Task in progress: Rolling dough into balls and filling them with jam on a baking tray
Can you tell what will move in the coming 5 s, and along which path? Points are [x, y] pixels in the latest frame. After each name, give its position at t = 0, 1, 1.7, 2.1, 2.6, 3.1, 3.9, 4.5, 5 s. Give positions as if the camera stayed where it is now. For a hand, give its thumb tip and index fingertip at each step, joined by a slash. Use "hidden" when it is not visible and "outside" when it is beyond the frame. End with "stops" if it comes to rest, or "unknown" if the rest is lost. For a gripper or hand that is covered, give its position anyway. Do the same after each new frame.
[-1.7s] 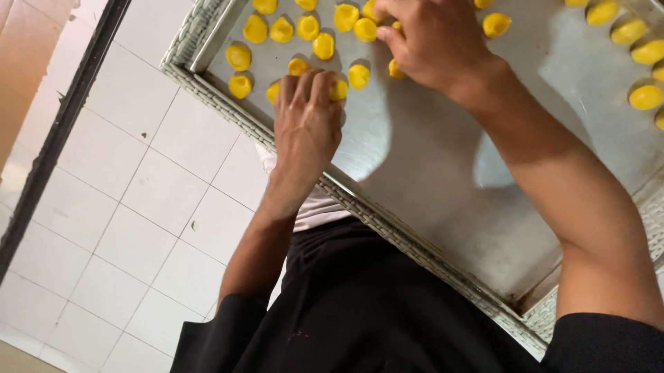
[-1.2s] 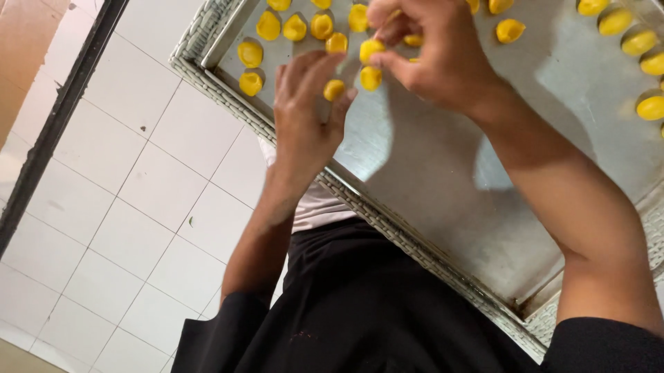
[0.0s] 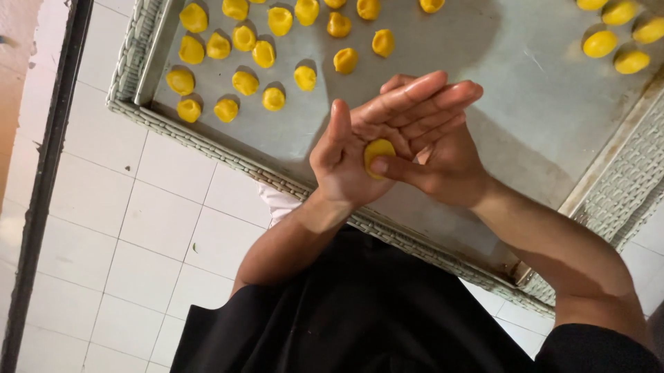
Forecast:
yellow dough piece: [379, 157] [374, 177] [357, 197] [360, 205] [370, 215] [367, 223] [370, 216] [373, 219] [351, 213]
left hand: [338, 99]/[439, 83] [328, 128]/[446, 128] [279, 254]/[360, 141] [293, 277]/[344, 152] [307, 321]/[330, 150] [305, 343]/[311, 162] [296, 320]/[321, 136] [308, 340]/[318, 156] [284, 321]/[300, 123]
right hand: [381, 169]/[389, 92] [369, 166]/[366, 126] [359, 199]/[347, 146] [358, 212]/[337, 148] [362, 229]/[341, 150] [374, 223]/[358, 138] [376, 216]/[366, 127] [360, 232]/[341, 143] [348, 210]/[338, 115]

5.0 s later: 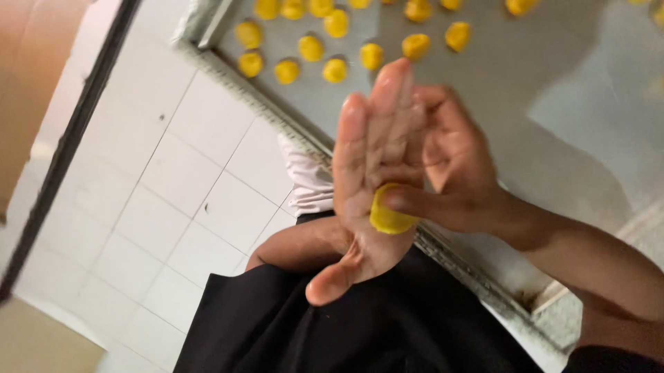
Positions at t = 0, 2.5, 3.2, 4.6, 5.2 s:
yellow dough piece: [393, 208] [267, 268] [282, 245] [350, 194] [403, 142]
left hand: [308, 305]/[359, 107] [259, 278]/[176, 186] [287, 321]/[213, 147] [254, 201]/[334, 65] [304, 143]/[458, 35]
right hand: [389, 205]/[396, 105] [266, 225]/[229, 166] [268, 248]/[223, 177] [334, 173]/[308, 93] [428, 148]/[433, 56]

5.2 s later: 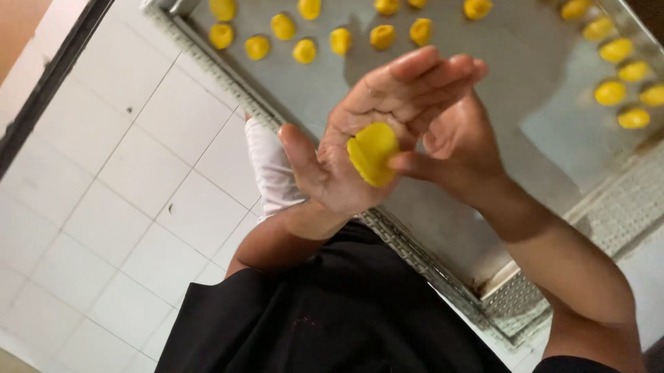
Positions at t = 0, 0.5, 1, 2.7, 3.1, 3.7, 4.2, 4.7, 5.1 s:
yellow dough piece: [373, 153] [411, 155] [376, 134] [379, 140] [409, 127] [387, 129] [387, 127] [412, 140] [431, 149]
dark brown jam ball: hidden hidden hidden hidden hidden hidden hidden [419, 141] [436, 151]
left hand: [276, 139]/[436, 61] [324, 124]/[481, 79] [324, 70]/[424, 56] [301, 55]/[430, 1] [359, 42]/[470, 8] [355, 60]/[437, 24] [350, 60]/[439, 30] [378, 70]/[479, 49] [409, 76]/[504, 64]
right hand: [395, 163]/[409, 78] [425, 177]/[443, 91] [511, 132]/[531, 87] unknown

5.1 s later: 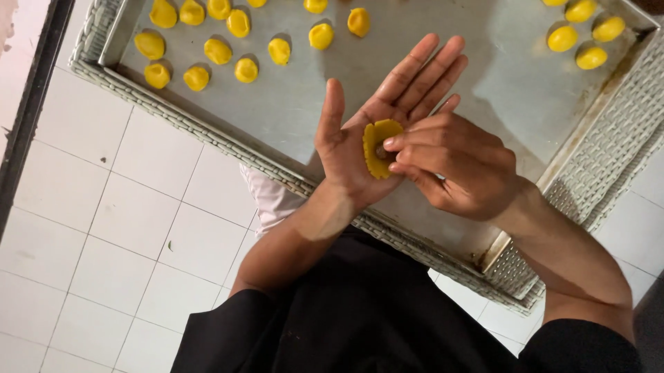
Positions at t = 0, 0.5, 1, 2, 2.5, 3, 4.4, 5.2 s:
yellow dough piece: [382, 148] [386, 152] [377, 145] [382, 138] [401, 131] [421, 138] [431, 152] [433, 143]
dark brown jam ball: [385, 150] [391, 154] [381, 146] hidden hidden hidden [439, 150] [443, 148]
left hand: [333, 85]/[433, 44] [351, 83]/[446, 54] [327, 82]/[416, 43] [325, 99]/[385, 76] [360, 107]/[397, 77] [432, 162]/[425, 120] [443, 171]/[443, 140] [429, 155]/[442, 128]
right hand: [396, 161]/[398, 159] [400, 156]/[393, 153] [380, 174]/[388, 159] [382, 155]/[384, 123] [406, 148]/[389, 125] [452, 128]/[415, 151] [450, 167]/[474, 137] [441, 149]/[460, 156]

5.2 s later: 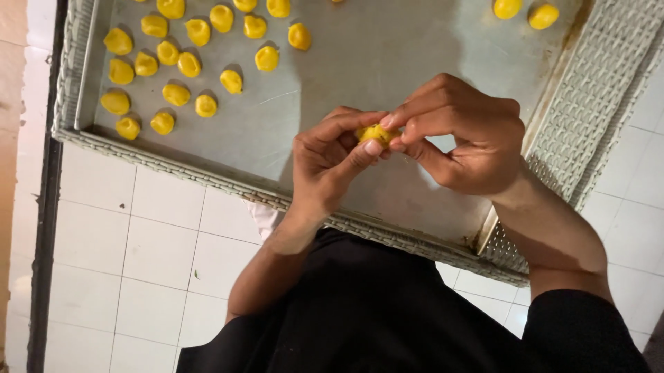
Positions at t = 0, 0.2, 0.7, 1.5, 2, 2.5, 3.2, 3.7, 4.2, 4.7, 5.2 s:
yellow dough piece: [377, 136] [377, 135] [386, 140] [383, 140] [375, 134] [379, 122] [377, 127] [379, 127] [380, 137] stops
dark brown jam ball: [388, 138] [389, 137] [389, 136] [377, 142] [379, 131] [381, 119] hidden hidden hidden hidden hidden
left hand: [377, 147]/[383, 119] [379, 146]/[383, 116] [390, 164]/[373, 119] [380, 155]/[367, 137] [374, 146]/[365, 121] [376, 135]/[366, 120] [382, 142]/[367, 126] [379, 149]/[372, 112] [389, 157]/[373, 127] [376, 144]/[369, 116] [379, 142]/[375, 123]
right hand: [387, 140]/[402, 144] [389, 138]/[401, 144] [392, 152]/[422, 146] [400, 150]/[420, 137] [389, 132]/[394, 136] [386, 132]/[398, 131] [385, 143]/[391, 122] [378, 151]/[396, 138] [398, 145]/[436, 110] [394, 143]/[415, 113] [389, 140]/[409, 129]

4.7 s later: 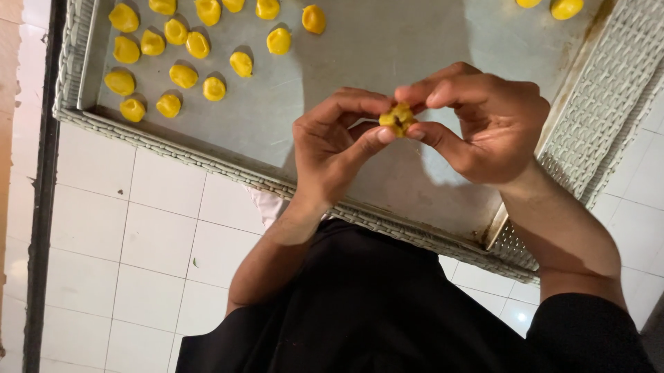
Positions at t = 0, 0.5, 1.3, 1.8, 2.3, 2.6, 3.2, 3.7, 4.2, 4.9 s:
yellow dough piece: [397, 120] [398, 126] [401, 138] [409, 134] [396, 118] [394, 121] [397, 122] [393, 123] [396, 128] [392, 130]
left hand: [390, 137]/[384, 108] [393, 134]/[389, 115] [399, 143]/[393, 121] [403, 148]/[400, 130] [372, 121]/[381, 97] [368, 118]/[381, 106] [384, 131]/[398, 103] [397, 143]/[390, 109] [399, 146]/[391, 114] [384, 139]/[388, 107]
right hand: [408, 137]/[432, 105] [402, 133]/[425, 122] [409, 141]/[431, 115] [425, 141]/[435, 99] [395, 147]/[430, 112] [386, 140]/[406, 107] [394, 139]/[418, 127] [403, 130]/[425, 136] [415, 124]/[427, 127] [394, 155]/[421, 115]

